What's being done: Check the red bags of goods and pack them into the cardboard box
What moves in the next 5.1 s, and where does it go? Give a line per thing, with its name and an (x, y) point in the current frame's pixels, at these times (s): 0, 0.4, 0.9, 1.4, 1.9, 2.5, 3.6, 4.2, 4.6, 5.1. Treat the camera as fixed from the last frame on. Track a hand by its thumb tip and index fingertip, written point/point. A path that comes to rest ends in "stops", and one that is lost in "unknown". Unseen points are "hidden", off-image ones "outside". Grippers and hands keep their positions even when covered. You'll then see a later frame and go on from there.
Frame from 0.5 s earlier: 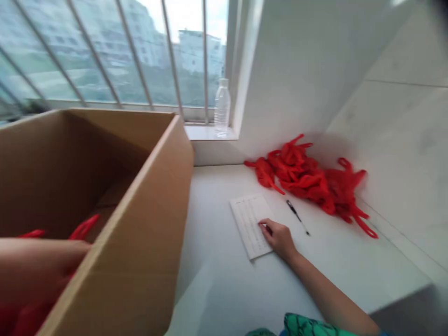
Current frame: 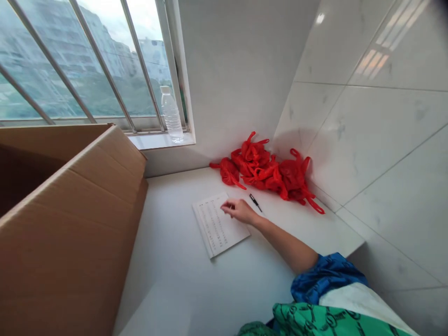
red plastic bag of goods: (229, 172) (227, 172) (217, 193) (229, 220) (219, 220) (216, 218) (223, 220) (225, 222) (217, 226) (219, 230)
right hand: (224, 209)/(223, 210) (228, 181)/(231, 175) (234, 185)/(230, 182) (245, 214)/(245, 207) (238, 214)/(242, 203) (232, 209)/(236, 212) (237, 220)/(237, 218) (228, 205)/(227, 194) (215, 210)/(216, 195) (216, 212)/(217, 197)

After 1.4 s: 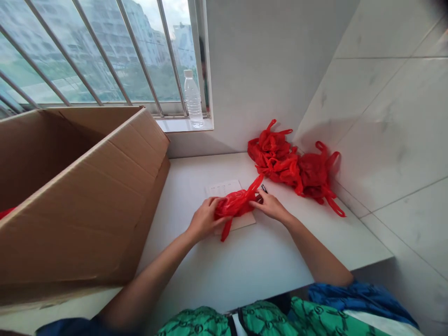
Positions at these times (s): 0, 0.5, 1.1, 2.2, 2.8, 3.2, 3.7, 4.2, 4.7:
red plastic bag of goods: (234, 203) (226, 202) (223, 200) (229, 203) (231, 205) (224, 207) (225, 211) (225, 214) (227, 203)
left hand: (226, 213)/(224, 200) (207, 197)/(210, 189) (214, 189)/(216, 193) (223, 195)/(223, 190) (229, 198)/(228, 185) (224, 196)/(224, 183) (224, 198)/(225, 185) (225, 200)/(226, 186) (220, 191)/(222, 187)
right hand: (251, 200)/(252, 193) (244, 199)/(249, 190) (238, 193)/(242, 197) (241, 204)/(242, 202) (234, 189)/(235, 179) (222, 192)/(225, 179) (223, 194)/(225, 181) (224, 196)/(226, 183) (247, 181)/(241, 181)

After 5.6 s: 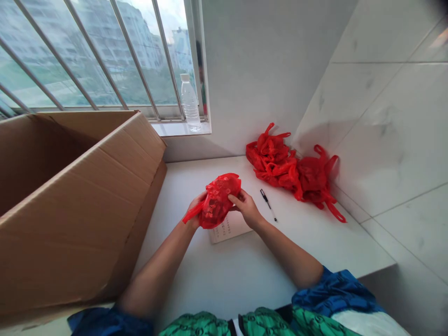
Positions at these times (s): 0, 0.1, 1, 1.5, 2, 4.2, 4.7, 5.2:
red plastic bag of goods: (218, 201) (219, 201) (224, 209) (223, 203) (223, 211) hidden hidden hidden
left hand: (212, 191)/(221, 194) (212, 192)/(221, 195) (218, 195)/(224, 202) (221, 197)/(220, 189) (224, 207)/(226, 195) unknown
right hand: (230, 196)/(228, 192) (231, 196)/(230, 192) (244, 187)/(242, 193) (247, 187)/(246, 182) (225, 205)/(225, 191) (244, 201)/(243, 204) (238, 194)/(236, 198) (276, 137)/(271, 138)

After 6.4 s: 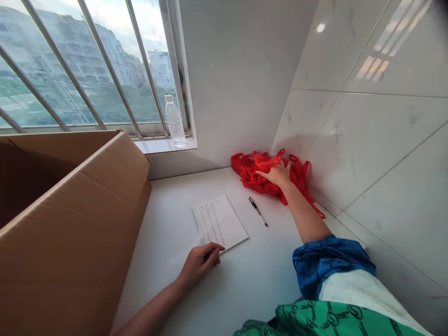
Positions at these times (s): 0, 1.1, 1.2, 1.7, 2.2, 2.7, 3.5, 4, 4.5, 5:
red plastic bag of goods: (268, 165) (211, 208) (209, 209) (214, 229) (209, 214) (210, 224) (216, 228) (212, 226) (214, 237) (213, 237)
left hand: (220, 250)/(224, 253) (197, 212)/(195, 209) (194, 209)/(198, 210) (207, 216)/(206, 214) (196, 212)/(195, 208) (204, 219)/(201, 215) (200, 212)/(200, 217) (192, 213)/(189, 209) (211, 226)/(208, 210) (209, 227)/(208, 210)
right hand: (261, 169)/(267, 164) (221, 201)/(226, 206) (220, 207)/(225, 207) (216, 217)/(218, 214) (221, 205)/(217, 199) (217, 224)/(216, 223) (211, 211)/(208, 206) (218, 207)/(215, 198) (209, 219)/(207, 207) (208, 220)/(207, 207)

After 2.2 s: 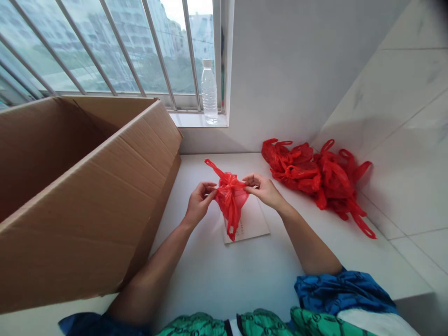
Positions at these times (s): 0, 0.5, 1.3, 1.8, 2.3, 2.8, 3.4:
red plastic bag of goods: (231, 197) (230, 206) (235, 211) (232, 209) (231, 219) stops
left hand: (219, 193)/(217, 188) (225, 200)/(223, 196) (222, 193)/(221, 197) (214, 192)/(211, 187) (231, 208)/(230, 191) (228, 209)/(229, 192) (226, 206)/(227, 192)
right hand: (244, 190)/(242, 183) (237, 209)/(237, 206) (233, 194)/(230, 188) (241, 191)/(239, 181) (230, 201)/(229, 188) (229, 202)/(228, 188) (233, 194)/(231, 185)

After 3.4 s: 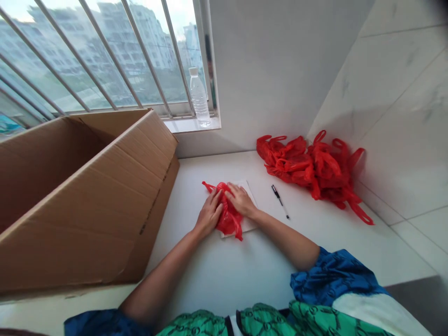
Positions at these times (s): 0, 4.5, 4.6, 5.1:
red plastic bag of goods: (268, 149) (249, 156) (237, 163) (225, 199)
right hand: (227, 192)/(226, 184) (255, 150)/(253, 151) (252, 153)/(249, 154) (249, 185)/(252, 196)

